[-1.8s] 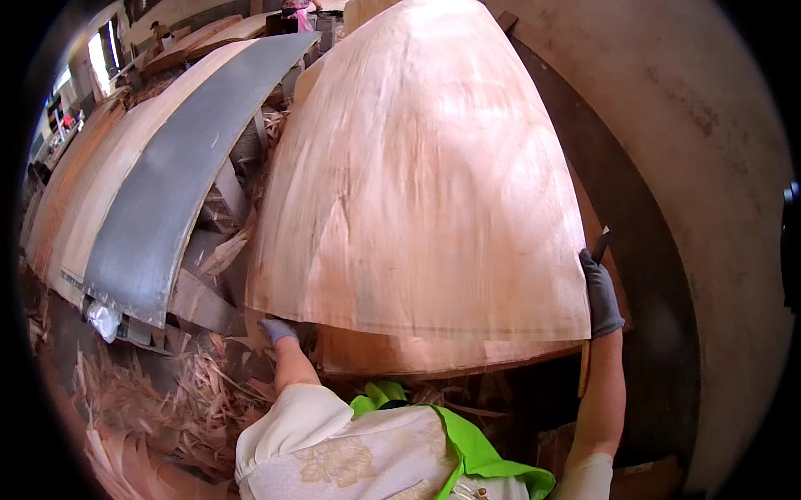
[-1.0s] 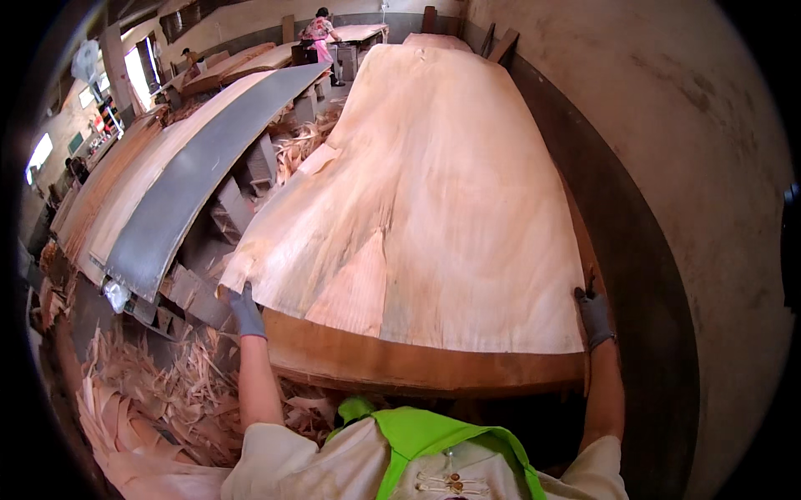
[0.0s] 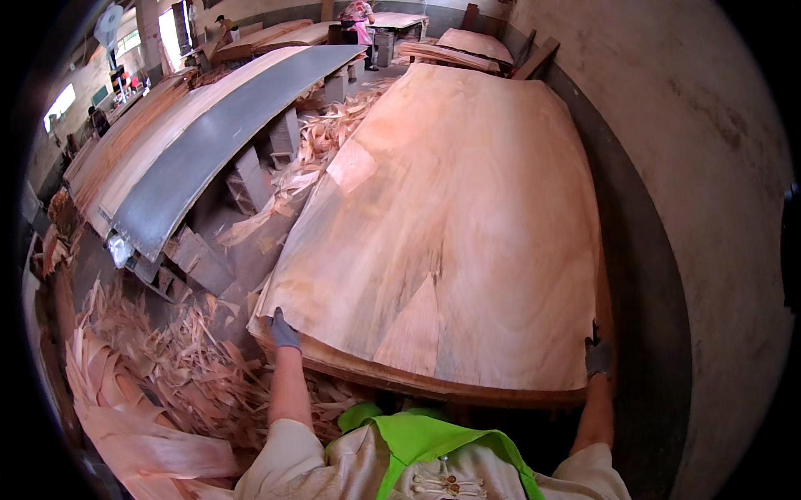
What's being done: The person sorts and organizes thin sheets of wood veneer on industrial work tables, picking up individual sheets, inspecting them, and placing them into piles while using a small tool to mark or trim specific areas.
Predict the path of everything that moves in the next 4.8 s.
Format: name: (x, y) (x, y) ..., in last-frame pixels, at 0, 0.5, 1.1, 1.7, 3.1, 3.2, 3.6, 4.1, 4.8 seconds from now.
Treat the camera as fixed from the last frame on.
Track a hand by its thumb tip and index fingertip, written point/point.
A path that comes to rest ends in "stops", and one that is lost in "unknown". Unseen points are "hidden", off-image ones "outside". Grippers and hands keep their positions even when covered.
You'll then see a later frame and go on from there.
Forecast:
large patched veneer sheet: (451, 219) (454, 218) (447, 221) (426, 252) (448, 305) (439, 306) (445, 283) (463, 225) (468, 224)
long bamboo stick: hidden hidden hidden hidden (555, 406) (550, 405) (541, 411) (529, 418) (622, 265)
small black knife: (595, 330) (582, 352) (580, 336) (582, 352) (565, 375) (559, 373) (553, 410) hidden hidden
left hand: (280, 308)/(274, 305) (282, 334)/(263, 327) (285, 323)/(268, 320) (278, 306)/(276, 303) (248, 332)/(251, 340) (242, 336)/(246, 338) (369, 347)/(359, 322) (422, 369)/(422, 351) (422, 366)/(420, 351)
right hand: (588, 339)/(593, 346) (578, 357)/(581, 361) (577, 339)/(579, 343) (576, 355)/(578, 350) (557, 382)/(562, 382) (552, 380)/(557, 380) (551, 410)/(559, 412) (512, 457)/(525, 451) (553, 423)/(555, 427)

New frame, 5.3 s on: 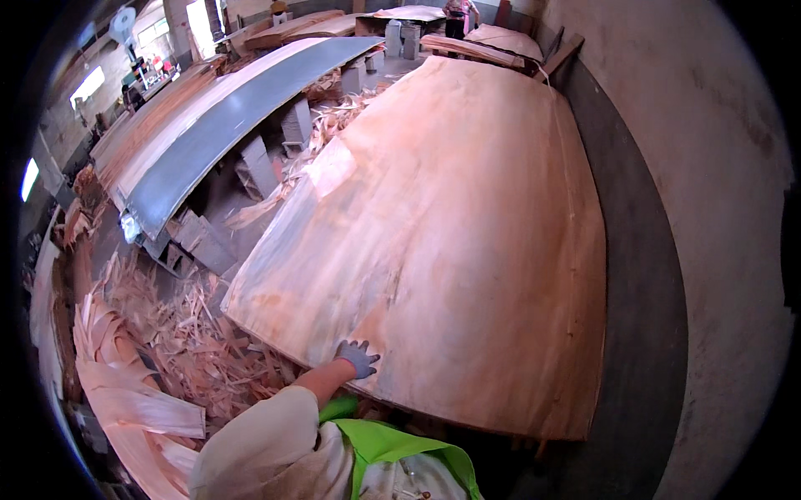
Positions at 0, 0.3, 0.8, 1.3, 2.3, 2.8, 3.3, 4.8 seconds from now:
large patched veneer sheet: (438, 225) (429, 147) stops
large veneer sheet with holes: (200, 106) (200, 106) (200, 106) (200, 106) (200, 106) (135, 154) (143, 156) (129, 135)
long bamboo stick: (567, 187) (513, 192) (391, 206) (204, 181) (119, 182) (119, 180) (127, 167) (148, 132)
small black knife: hidden (493, 407) (400, 334) (212, 237) (112, 228) (138, 184) (141, 188) (126, 142)
left hand: (373, 369)/(377, 355) (348, 372)/(354, 354) (201, 424)/(198, 420) (154, 355)/(154, 347) (101, 248)/(105, 248) (92, 234)/(94, 232) (101, 212)/(102, 212) (124, 186)/(127, 185)
right hand: (521, 445)/(525, 447) (485, 402)/(480, 410) (383, 333)/(385, 339) (209, 232)/(210, 237) (110, 232)/(110, 237) (134, 189)/(137, 190) (138, 192)/(138, 195) (124, 147)/(126, 148)

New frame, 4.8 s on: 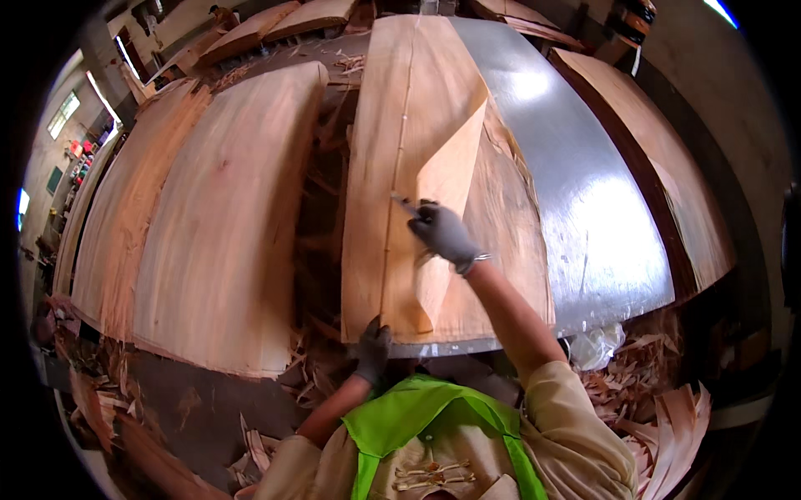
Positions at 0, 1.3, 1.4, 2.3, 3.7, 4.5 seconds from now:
large veneer sheet with holes: (432, 175) (416, 208) (411, 216) (408, 235) (463, 216) (503, 168)
long bamboo stick: (398, 162) (423, 356) (421, 356) (436, 373) (652, 226) (655, 309)
small black knife: (405, 205) (470, 290) (462, 289) (455, 289) (683, 276) (653, 245)
left hand: (385, 331)/(383, 323) (427, 360)/(425, 361) (426, 358)/(426, 361) (414, 387)/(424, 384) (313, 373)/(320, 361) (361, 300)/(364, 290)
right hand: (413, 223)/(420, 224) (460, 299)/(456, 304) (451, 299)/(447, 305) (438, 300)/(444, 297) (667, 294)/(667, 297) (644, 257)/(644, 259)

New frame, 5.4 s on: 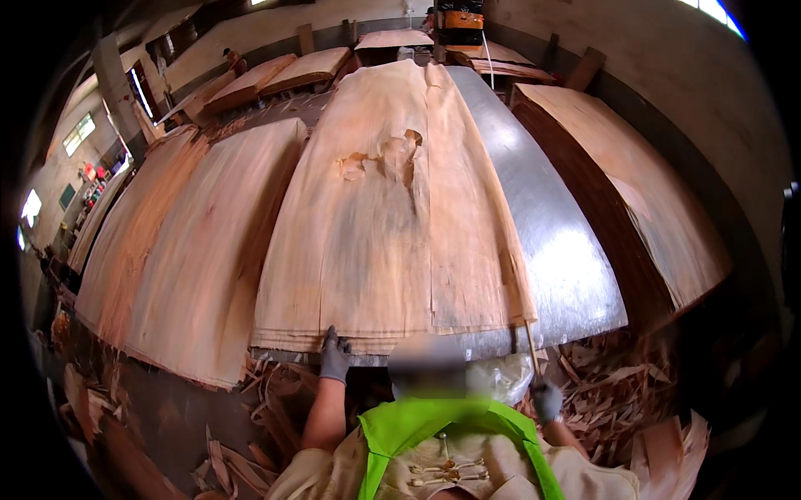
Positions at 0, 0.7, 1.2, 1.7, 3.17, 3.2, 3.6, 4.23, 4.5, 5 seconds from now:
large veneer sheet with holes: (388, 212) (403, 211) (435, 221) (431, 229) (458, 202) stops
long bamboo stick: (528, 331) (546, 310) (574, 239) (570, 260) (638, 220) (642, 221) (669, 220) (677, 194) (664, 186) hidden
small black knife: hidden (559, 336) (623, 374) hidden (650, 307) (651, 309) (683, 301) (696, 268) (681, 261) hidden
left hand: (335, 334)/(331, 326) (343, 328)/(345, 330) (335, 329)/(332, 324) (337, 325)/(334, 318) (580, 316)/(573, 297) (578, 317)/(573, 298) (573, 326)/(568, 305) (602, 317)/(595, 306) (624, 351)/(616, 347) (645, 392)/(639, 400)
right hand: (529, 389)/(535, 386) (545, 341)/(548, 348) (612, 381)/(613, 385) (572, 424)/(571, 426) (644, 316)/(642, 320) (644, 319)/(642, 323) (676, 302)/(675, 305) (690, 270)/(690, 273) (675, 266)/(676, 269) (654, 255)/(653, 255)

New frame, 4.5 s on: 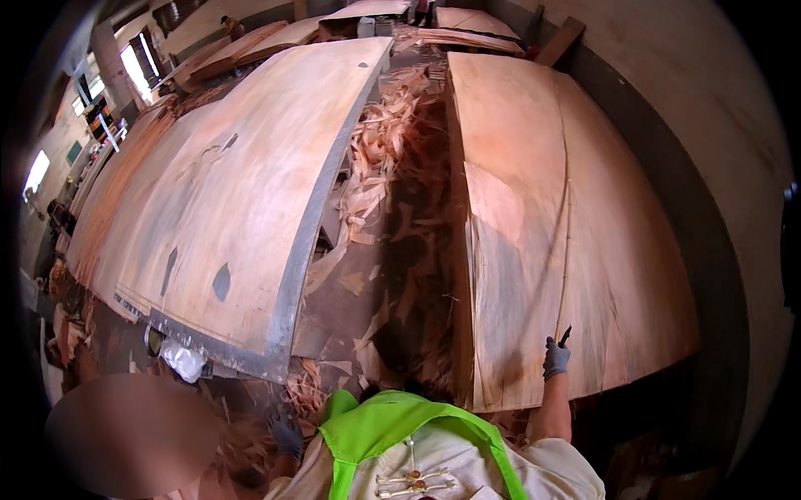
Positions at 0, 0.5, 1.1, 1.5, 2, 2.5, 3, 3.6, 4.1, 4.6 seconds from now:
long bamboo stick: (567, 200) hidden hidden hidden hidden hidden hidden hidden (564, 179) (564, 179)
small black knife: (564, 336) hidden hidden hidden (406, 379) hidden hidden (297, 325) (286, 292) (278, 267)
wide curled veneer strip: hidden outside outside outside outside outside (165, 492) (63, 352) (71, 238) (168, 195)
left hand: (293, 416)/(283, 405) (336, 482)/(324, 482) outside outside outside unknown
right hand: (547, 340)/(548, 344) (488, 313)/(490, 311) (398, 359)/(397, 350) (400, 373)/(397, 360) (417, 386)/(416, 374) (407, 342)/(407, 339) (307, 473)/(303, 482) (302, 342)/(299, 348) (318, 284)/(318, 288) (282, 264)/(278, 253)

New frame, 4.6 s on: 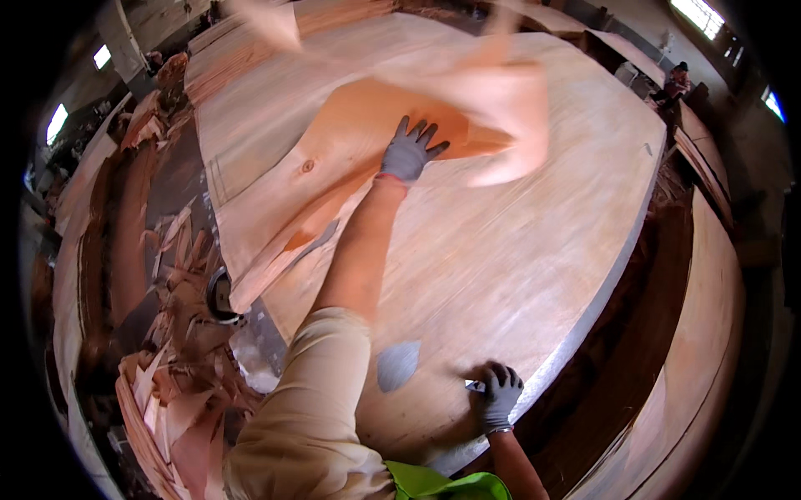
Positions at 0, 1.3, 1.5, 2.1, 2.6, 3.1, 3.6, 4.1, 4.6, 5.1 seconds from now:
small black knife: (476, 386) hidden hidden hidden outside outside outside (460, 498) (506, 396) (512, 241)
wide curled veneer strip: (376, 137) (231, 382) stops
tapered veneer strip with knot: hidden outside outside hidden outside outside outside (344, 448) (275, 329) (307, 372)
left hand: (427, 147)/(430, 133) outside outside outside outside outside outside unknown
right hand: (482, 385)/(487, 371) (365, 442)/(365, 428) (323, 467)/(322, 457) outside outside outside outside outside/(452, 487) (501, 412)/(495, 407) (524, 250)/(525, 241)

